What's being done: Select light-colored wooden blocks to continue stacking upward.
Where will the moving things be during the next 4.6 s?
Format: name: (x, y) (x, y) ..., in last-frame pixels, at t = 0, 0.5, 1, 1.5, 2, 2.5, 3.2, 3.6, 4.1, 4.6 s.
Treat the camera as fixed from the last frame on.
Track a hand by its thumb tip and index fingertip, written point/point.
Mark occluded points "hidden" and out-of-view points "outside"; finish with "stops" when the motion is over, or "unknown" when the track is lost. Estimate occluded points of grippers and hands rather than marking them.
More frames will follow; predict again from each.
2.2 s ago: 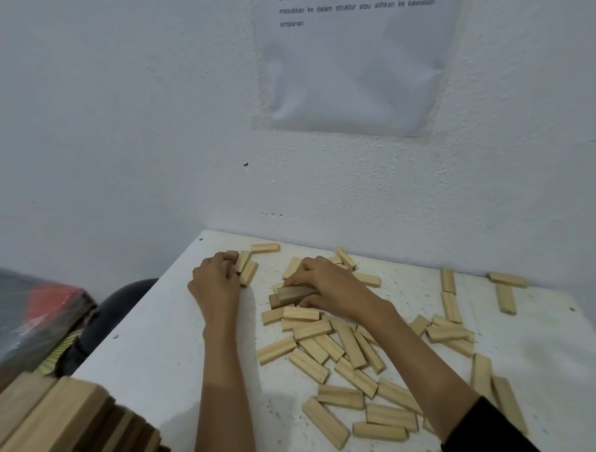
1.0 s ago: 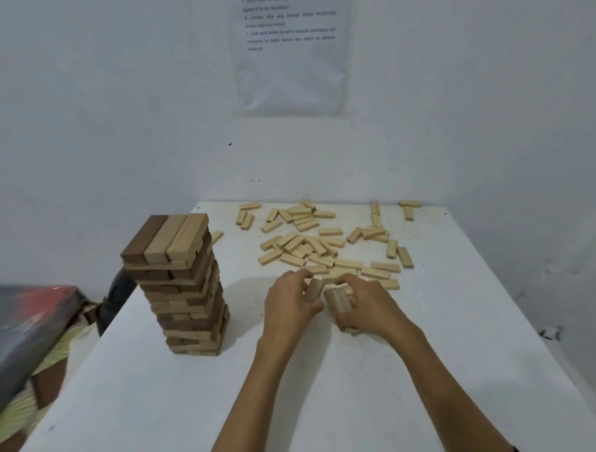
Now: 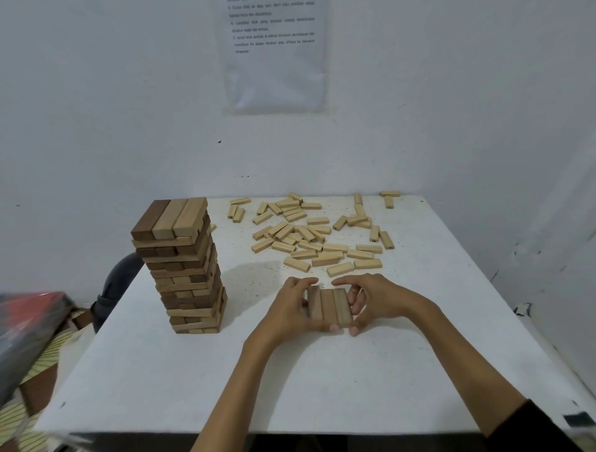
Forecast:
set of three large wooden blocks: (329, 306) (328, 305) (324, 312) (325, 312) (322, 312) (321, 311) (322, 305) (340, 217) (234, 163) (189, 189)
left hand: (339, 328)/(319, 274) (353, 321)/(304, 267) (309, 274)/(305, 257) (296, 276)/(310, 264) (284, 275)/(302, 266) (324, 338)/(310, 274) (315, 332)/(314, 290) (334, 247)/(325, 208) (203, 187)/(217, 151) (145, 222)/(169, 185)
right hand: (348, 335)/(330, 282) (366, 320)/(347, 278) (354, 263)/(346, 251) (346, 271)/(330, 262) (352, 271)/(345, 257) (330, 334)/(320, 279) (330, 331)/(319, 288) (350, 247)/(334, 203) (232, 188)/(223, 150) (176, 216)/(173, 183)

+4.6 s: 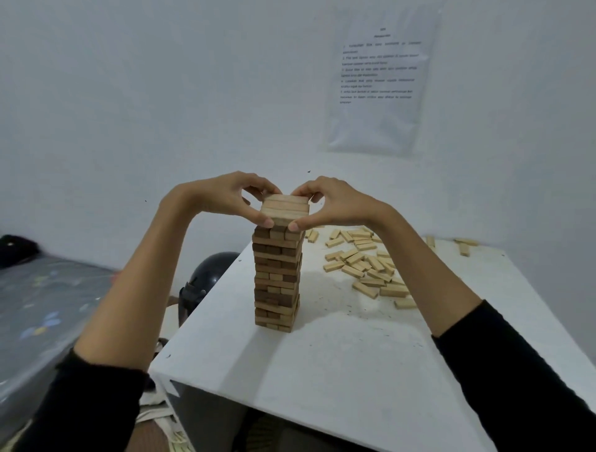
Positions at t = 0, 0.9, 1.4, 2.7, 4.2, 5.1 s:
set of three small light wooden blocks: hidden hidden hidden (384, 289) (383, 303) (389, 298)
left hand: (274, 223)/(285, 199) (273, 226)/(285, 206) (273, 227)/(287, 205) (377, 297)/(383, 273) (376, 317)/(387, 284) (388, 313)/(390, 285)
right hand: (290, 223)/(288, 198) (284, 227)/(286, 203) (284, 226)/(289, 198) (396, 297)/(388, 285) (392, 312)/(390, 290) (397, 309)/(395, 284)

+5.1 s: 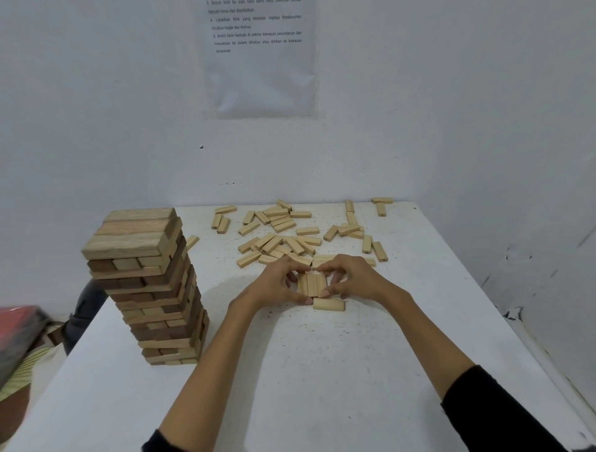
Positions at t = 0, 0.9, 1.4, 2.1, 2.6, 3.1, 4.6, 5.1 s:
set of three small light wooden blocks: (312, 284) (314, 287) (313, 287) (299, 323) (280, 342) stops
left hand: (312, 302)/(312, 268) (313, 308)/(314, 260) (312, 303)/(316, 269) (299, 345)/(302, 292) (282, 365)/(279, 311) (281, 368)/(276, 305) (287, 296)/(294, 280) (303, 269)/(314, 257)
right hand: (320, 296)/(317, 266) (324, 304)/(320, 266) (313, 305)/(312, 273) (301, 344)/(294, 306) (283, 368)/(275, 316) (282, 370)/(270, 308) (320, 342)/(308, 302) (323, 296)/(320, 269)

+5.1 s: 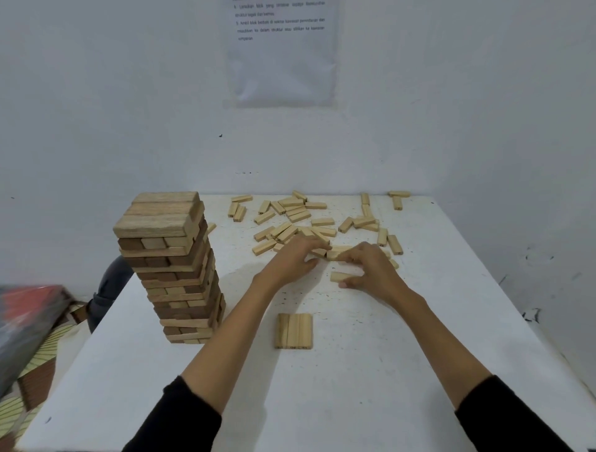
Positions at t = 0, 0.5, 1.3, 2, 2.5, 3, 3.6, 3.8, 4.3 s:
set of three small light wooden blocks: (341, 256) (340, 257) (324, 291) (323, 291) (324, 291) (324, 292) (322, 290) (317, 287) (298, 319)
left hand: (318, 258)/(329, 247) (338, 282)/(341, 240) (307, 306)/(311, 266) (317, 311)/(316, 262) (299, 301)/(308, 269) (315, 306)/(315, 263) (314, 309)/(318, 279) (308, 305)/(314, 276) (289, 337)/(297, 302)
right hand: (337, 286)/(335, 259) (340, 280)/(341, 241) (331, 308)/(331, 263) (328, 311)/(326, 266) (339, 313)/(337, 270) (332, 313)/(329, 267) (323, 308)/(320, 277) (318, 304)/(315, 275) (299, 338)/(295, 302)

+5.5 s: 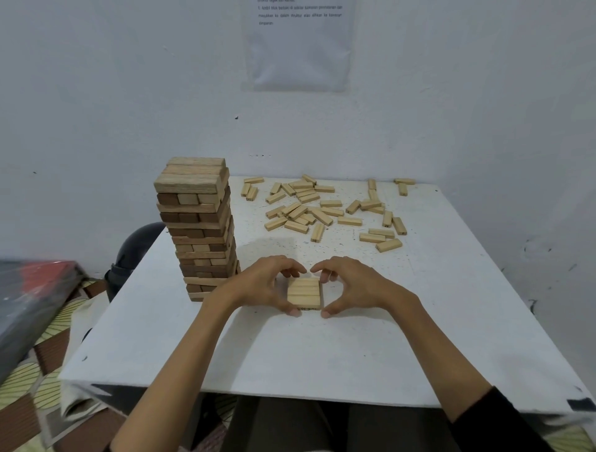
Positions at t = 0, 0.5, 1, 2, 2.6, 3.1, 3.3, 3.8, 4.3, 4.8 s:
left hand: (301, 312)/(307, 269) (300, 312)/(306, 275) (299, 309)/(306, 276) (304, 312)/(310, 267) (333, 224)/(334, 208) (320, 233)/(325, 204) (328, 243)/(333, 220) (332, 243)/(331, 225) (326, 250)/(326, 222) (337, 250)/(334, 218)
right hand: (319, 314)/(308, 268) (310, 312)/(305, 273) (311, 310)/(305, 275) (309, 310)/(303, 267) (352, 239)/(351, 217) (360, 238)/(360, 231) (354, 239)/(357, 231) (351, 230)/(338, 225) (357, 267)/(349, 237) (348, 238)/(353, 224)

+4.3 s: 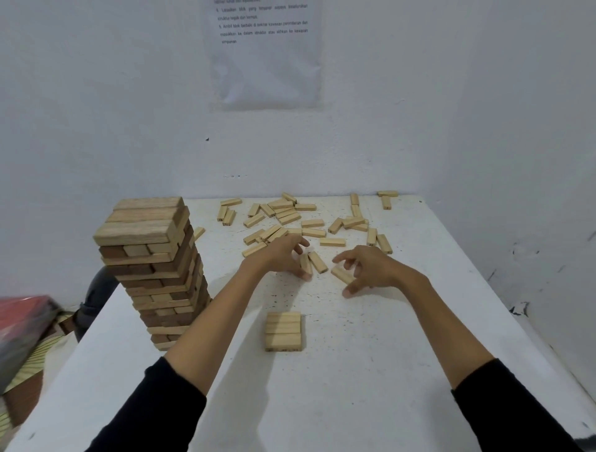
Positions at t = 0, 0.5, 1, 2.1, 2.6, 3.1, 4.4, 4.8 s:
set of three small light wooden blocks: (318, 264) (322, 261) (322, 262) (318, 262) (295, 294) (283, 319) (284, 324) (284, 328)
left hand: (308, 277)/(307, 245) (320, 276)/(315, 240) (319, 277)/(321, 246) (315, 277)/(319, 238) (292, 315)/(296, 262) (278, 342)/(284, 287) (280, 346)/(286, 289) (286, 316)/(286, 276)
right hand: (341, 294)/(333, 260) (331, 262)/(336, 245) (336, 281)/(329, 253) (321, 278)/(318, 251) (299, 313)/(291, 277) (285, 340)/(279, 297) (286, 346)/(277, 294) (286, 334)/(282, 284)

